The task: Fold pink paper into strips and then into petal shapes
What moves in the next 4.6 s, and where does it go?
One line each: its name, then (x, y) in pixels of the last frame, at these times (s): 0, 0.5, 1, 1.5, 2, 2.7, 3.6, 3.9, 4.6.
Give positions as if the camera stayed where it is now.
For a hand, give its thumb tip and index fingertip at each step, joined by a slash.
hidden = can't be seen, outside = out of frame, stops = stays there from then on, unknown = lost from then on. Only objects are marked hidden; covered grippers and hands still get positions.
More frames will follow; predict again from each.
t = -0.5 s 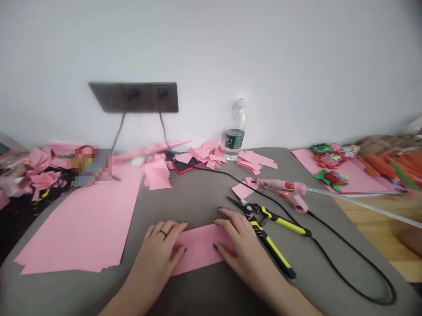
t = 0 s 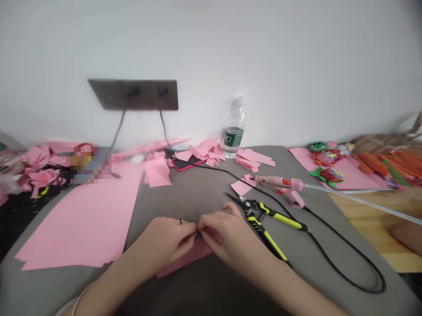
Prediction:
creased pink paper sheet: (193, 253) (179, 262) (187, 256) (219, 243) (239, 224) (210, 218) (196, 230) (188, 234) (207, 221)
left hand: (189, 234)/(189, 243) (162, 245)/(155, 261) (183, 239)/(172, 251) (160, 246)/(148, 260) (184, 219)/(190, 196) (179, 224)/(177, 242) (181, 251)/(168, 275) (172, 254)/(159, 280) (161, 245)/(175, 258)
right hand: (208, 231)/(203, 241) (245, 227)/(243, 236) (213, 223)/(210, 236) (257, 211)/(248, 220) (272, 201)/(258, 206) (214, 229)/(209, 236) (221, 240)/(224, 244) (236, 231)/(241, 239) (229, 229)/(228, 243)

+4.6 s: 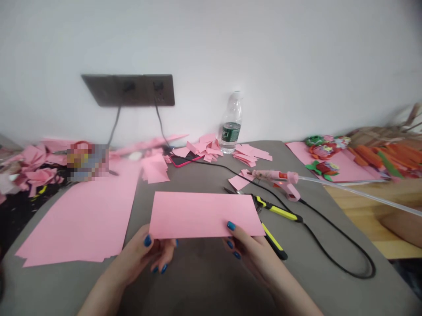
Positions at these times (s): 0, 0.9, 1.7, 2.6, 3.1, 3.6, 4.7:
creased pink paper sheet: (204, 215) (219, 232) (221, 224) (199, 244) (198, 235) (197, 241) (195, 237)
left hand: (159, 238)/(173, 251) (163, 255)/(160, 292) (213, 257)/(212, 219) (174, 233)/(186, 214) (156, 208)/(169, 202) unknown
right hand: (226, 221)/(225, 236) (240, 237)/(254, 260) (226, 234)/(216, 214) (233, 230)/(217, 223) (237, 223)/(222, 210) (242, 232)/(224, 215) (258, 215)/(252, 199)

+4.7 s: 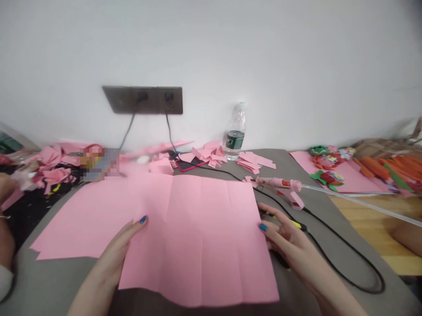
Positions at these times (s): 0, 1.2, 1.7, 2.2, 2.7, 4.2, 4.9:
creased pink paper sheet: (199, 239) (209, 244) (217, 242) (214, 253) (208, 270) (210, 252) (222, 248)
left hand: (151, 221)/(151, 217) (175, 212)/(175, 200) (173, 212)/(179, 212) (174, 214)/(179, 222) (186, 226)/(189, 235) (164, 230)/(152, 241) (172, 227)/(157, 244)
right hand: (261, 219)/(255, 205) (239, 197)/(228, 191) (254, 203)/(254, 208) (247, 198)/(247, 187) (203, 220)/(197, 231) (234, 199)/(234, 214) (253, 197)/(255, 213)

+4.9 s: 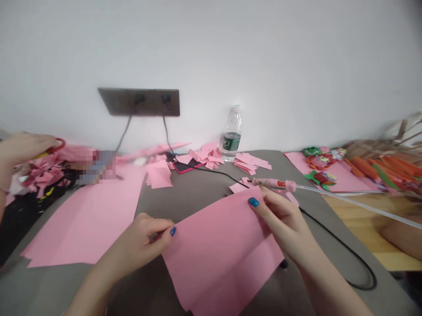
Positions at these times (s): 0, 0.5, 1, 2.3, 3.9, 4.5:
creased pink paper sheet: (221, 250) (229, 250) (218, 243) (216, 231) (190, 262) (222, 271)
left hand: (170, 230)/(155, 248) (161, 234)/(163, 252) unknown
right hand: (250, 198)/(252, 214) (258, 196)/(256, 208) (253, 189)/(246, 189) (258, 203)/(265, 211) (263, 197)/(248, 189) (226, 211)/(232, 231)

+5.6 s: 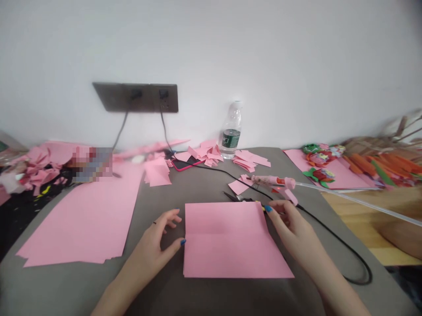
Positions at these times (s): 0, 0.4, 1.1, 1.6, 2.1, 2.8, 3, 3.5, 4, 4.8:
creased pink paper sheet: (231, 240) (231, 239) (218, 239) (210, 231) (210, 236) (219, 234) (219, 236) (206, 249) (181, 251) (219, 248)
left hand: (177, 237)/(180, 213) (183, 236)/(185, 214) (181, 231)/(179, 214) (180, 234)/(179, 221) (173, 230)/(176, 215) (163, 224)/(170, 226) (167, 226)/(176, 229) (180, 232)/(186, 234) (149, 228)/(155, 230) (160, 218)/(173, 204)
right hand: (265, 208)/(266, 210) (261, 229)/(271, 240) (251, 217)/(252, 237) (248, 213)/(257, 227) (249, 220)/(250, 213) (267, 220)/(274, 208) (260, 211)/(265, 202) (201, 224)/(196, 241) (237, 216)/(232, 219) (245, 194)/(239, 203)

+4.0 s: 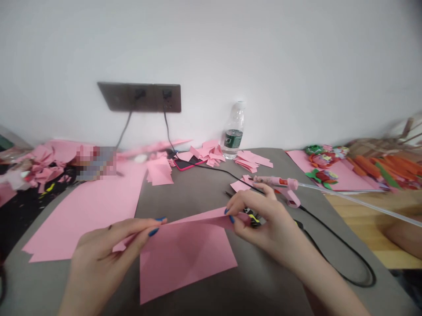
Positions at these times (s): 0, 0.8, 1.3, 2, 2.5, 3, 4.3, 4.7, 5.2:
creased pink paper sheet: (185, 248) (222, 247) (235, 257) (224, 241) (208, 220) (198, 199) (193, 246) (194, 246) (196, 243)
left hand: (153, 225)/(159, 227) (164, 216)/(177, 202) (169, 220)/(161, 241) (202, 229)/(201, 191) (161, 190)/(162, 184) (150, 202)/(147, 200) (146, 239)/(160, 248) (135, 233)/(148, 242) (177, 261)/(197, 239)
right hand: (240, 216)/(235, 219) (249, 194)/(242, 203) (278, 205)/(269, 216) (229, 181)/(225, 177) (280, 182)/(256, 179) (250, 205)/(239, 206) (229, 229)/(215, 215) (206, 243)/(195, 221) (205, 246)/(193, 221)

